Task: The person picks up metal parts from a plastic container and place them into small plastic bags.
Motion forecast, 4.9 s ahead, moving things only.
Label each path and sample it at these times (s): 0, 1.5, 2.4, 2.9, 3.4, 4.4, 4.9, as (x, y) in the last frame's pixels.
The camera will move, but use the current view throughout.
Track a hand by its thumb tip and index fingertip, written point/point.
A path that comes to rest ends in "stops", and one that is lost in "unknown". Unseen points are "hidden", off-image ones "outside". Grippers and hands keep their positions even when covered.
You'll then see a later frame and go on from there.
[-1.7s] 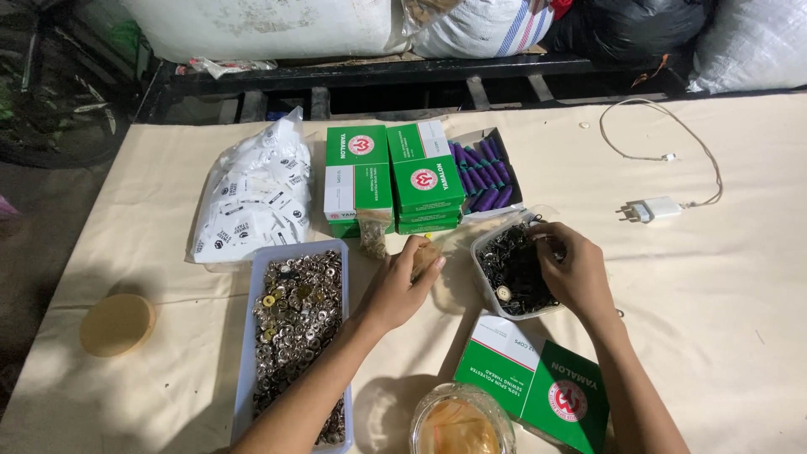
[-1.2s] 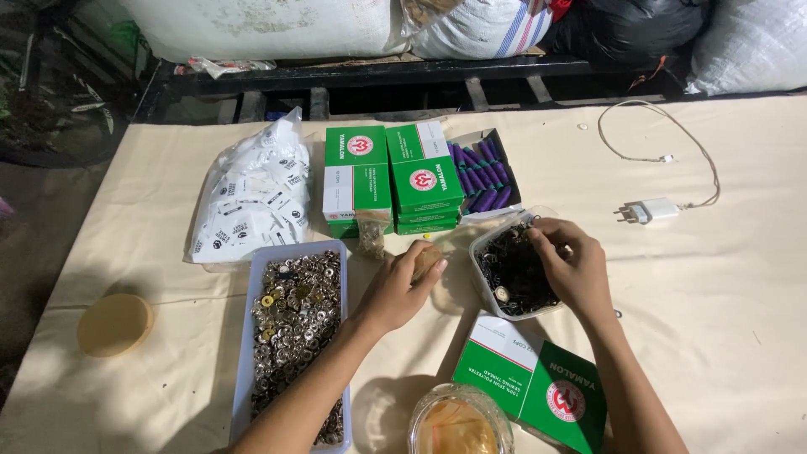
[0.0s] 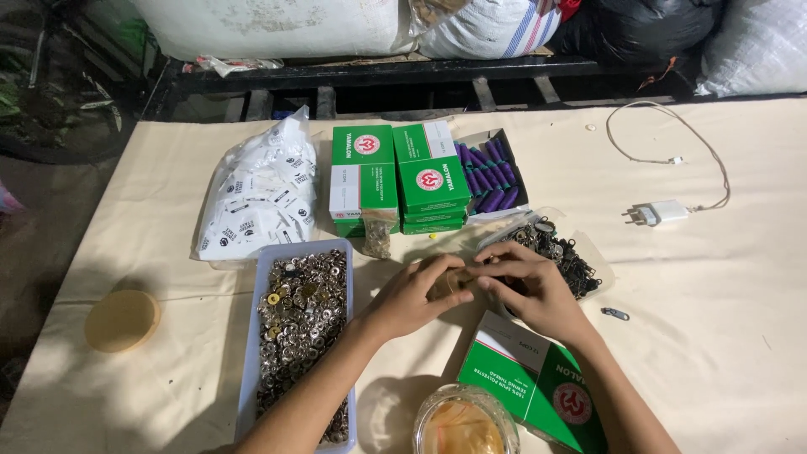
small clear plastic bag: (451, 284) (437, 264) (450, 286) (446, 272) (431, 262) stops
left hand: (470, 296)/(464, 270) (445, 275)/(449, 263) (466, 297)/(457, 274) (461, 281)/(451, 266) (445, 265)/(439, 251) (449, 273)/(440, 257) (447, 278)/(441, 256)
right hand: (479, 280)/(469, 271) (512, 267)/(506, 251) (476, 288)/(469, 277) (529, 236)/(519, 229) (512, 268)/(511, 245) (507, 269)/(499, 258) (522, 255)/(517, 239)

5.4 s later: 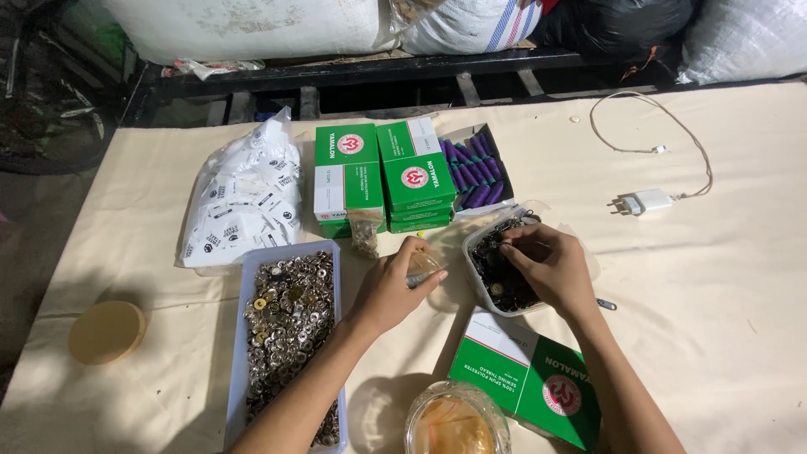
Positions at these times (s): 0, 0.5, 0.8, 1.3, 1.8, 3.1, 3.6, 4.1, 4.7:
small clear plastic bag: (422, 266) (427, 272) (430, 274) (435, 284) (420, 254) (416, 256) (420, 258) stops
small dark metal part: hidden hidden (485, 253) (452, 278) hidden hidden hidden hidden hidden
left hand: (439, 279)/(426, 258) (443, 278)/(436, 261) (446, 284)/(436, 261) (449, 294)/(443, 273) (425, 251)/(428, 257) (434, 262)/(420, 247) (439, 270)/(422, 248) (441, 274)/(427, 248) (441, 276)/(429, 249)
right hand: (505, 251)/(506, 236) (502, 246)/(511, 235) (491, 260)/(496, 240) (466, 283)/(466, 270) (525, 237)/(524, 228) (506, 259)/(499, 244) (509, 252)/(495, 236) (495, 264)/(486, 250) (497, 267)/(491, 253)

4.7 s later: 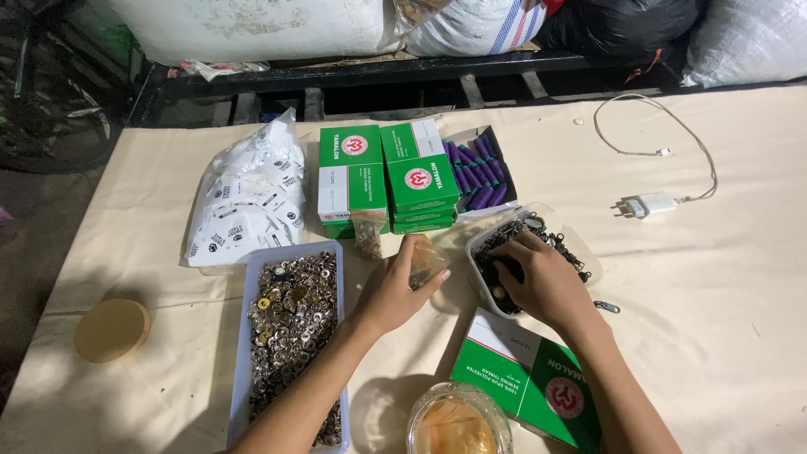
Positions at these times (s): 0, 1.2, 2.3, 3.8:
small clear plastic bag: (426, 262) (438, 282) (441, 280) (428, 266)
left hand: (444, 277)/(432, 250) (450, 299)/(449, 271) (450, 305)/(447, 265) (446, 281)/(433, 265)
right hand: (500, 269)/(494, 254) (471, 278)/(468, 264) (475, 278)/(469, 264) (522, 244)/(511, 234)

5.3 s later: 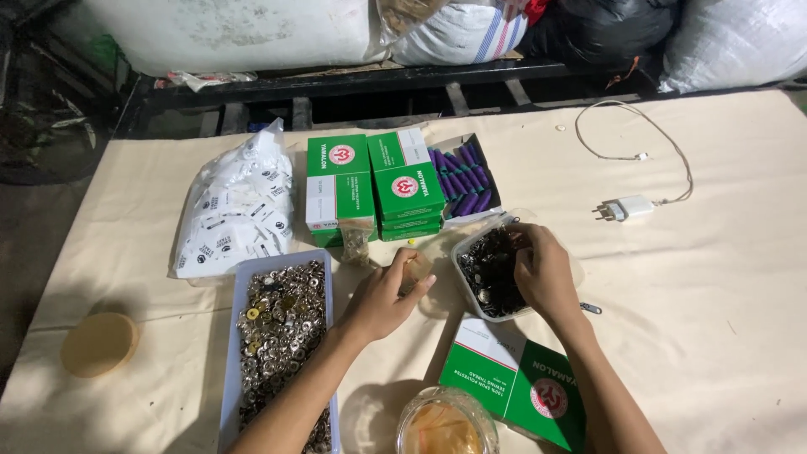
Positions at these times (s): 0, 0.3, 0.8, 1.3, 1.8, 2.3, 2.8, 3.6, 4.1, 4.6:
small clear plastic bag: (414, 271) (415, 271) (416, 275) (417, 274) (418, 276) (421, 276) (426, 292) (426, 296) (415, 284) (422, 284)
left hand: (430, 282)/(419, 262) (431, 283)/(420, 264) (431, 286)/(424, 267) (432, 284)/(423, 267) (432, 284)/(424, 267) (435, 288)/(425, 266) (444, 315)/(431, 287) (441, 317)/(431, 296) (446, 295)/(429, 282) (447, 303)/(430, 269)
right hand: (526, 250)/(509, 227) (514, 259)/(499, 244) (502, 260)/(505, 255) (514, 244)/(501, 240) (517, 251)/(502, 242) (510, 254)/(510, 248) (472, 273)/(470, 264) (465, 297)/(450, 278) (492, 273)/(463, 260) (464, 273)/(463, 257)

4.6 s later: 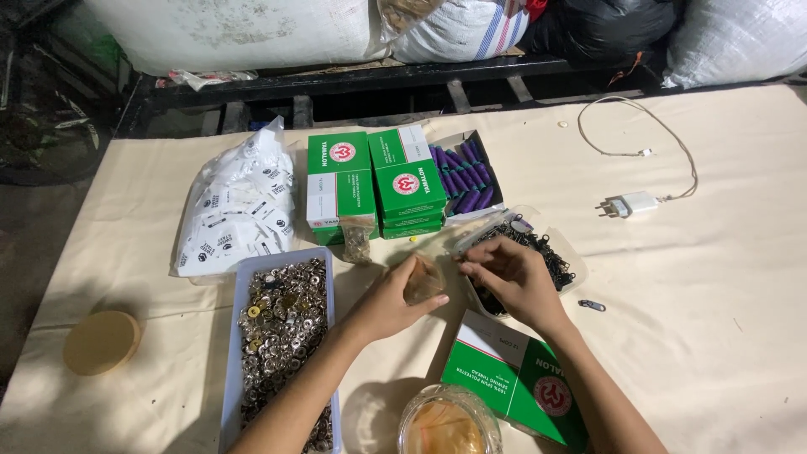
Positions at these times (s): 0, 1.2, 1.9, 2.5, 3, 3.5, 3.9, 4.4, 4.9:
small clear plastic bag: (422, 280) (429, 286) (400, 260) (408, 266) (417, 265) (415, 269) (425, 275) (429, 281) (424, 262)
left hand: (448, 300)/(431, 265) (448, 307)/(437, 275) (427, 259)/(405, 273) (430, 266)/(421, 266) (422, 264)/(425, 283) (428, 278)/(419, 259) (441, 290)/(441, 270) (438, 289)/(436, 266) (431, 268)/(434, 254)
right hand: (465, 269)/(465, 253) (455, 287)/(449, 284) (510, 235)/(510, 228) (490, 257)/(488, 242) (475, 284)/(472, 263) (493, 248)/(480, 247) (489, 246)/(480, 238) (462, 272)/(452, 263) (471, 255)/(455, 248)

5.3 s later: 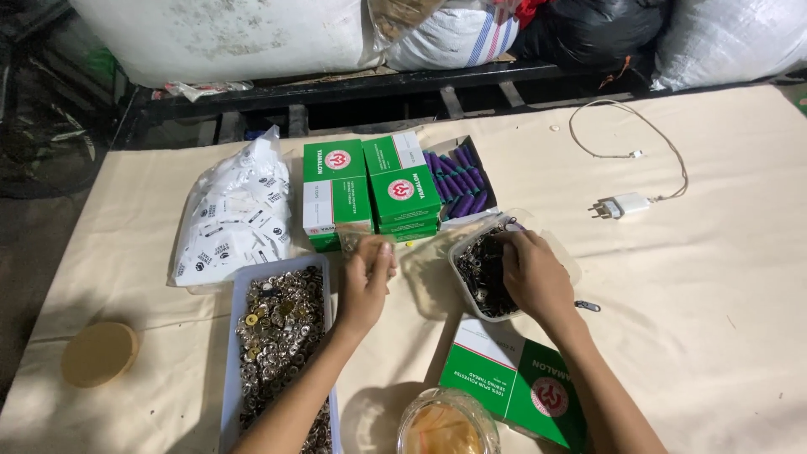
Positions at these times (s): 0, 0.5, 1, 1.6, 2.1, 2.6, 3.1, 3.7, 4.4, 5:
small clear plastic bag: (377, 253) (393, 265) (401, 266) (404, 269) (407, 276) (408, 272) (417, 286) (417, 290) (418, 294) (425, 302)
left hand: (385, 247)/(391, 246) (389, 251)/(403, 260) (414, 265)/(406, 258) (422, 267)/(417, 275) (428, 282)/(418, 267) (423, 277)/(415, 266) (432, 293)/(431, 277) (435, 308)/(429, 284) (436, 309)/(427, 294) (441, 324)/(432, 302)
right hand: (508, 248)/(499, 239) (526, 239)/(513, 229) (522, 247)/(502, 237) (508, 268)/(493, 235) (480, 294)/(480, 254) (490, 260)/(482, 250) (483, 280)/(476, 263) (481, 277)/(475, 261) (468, 269)/(471, 256) (447, 303)/(440, 292)

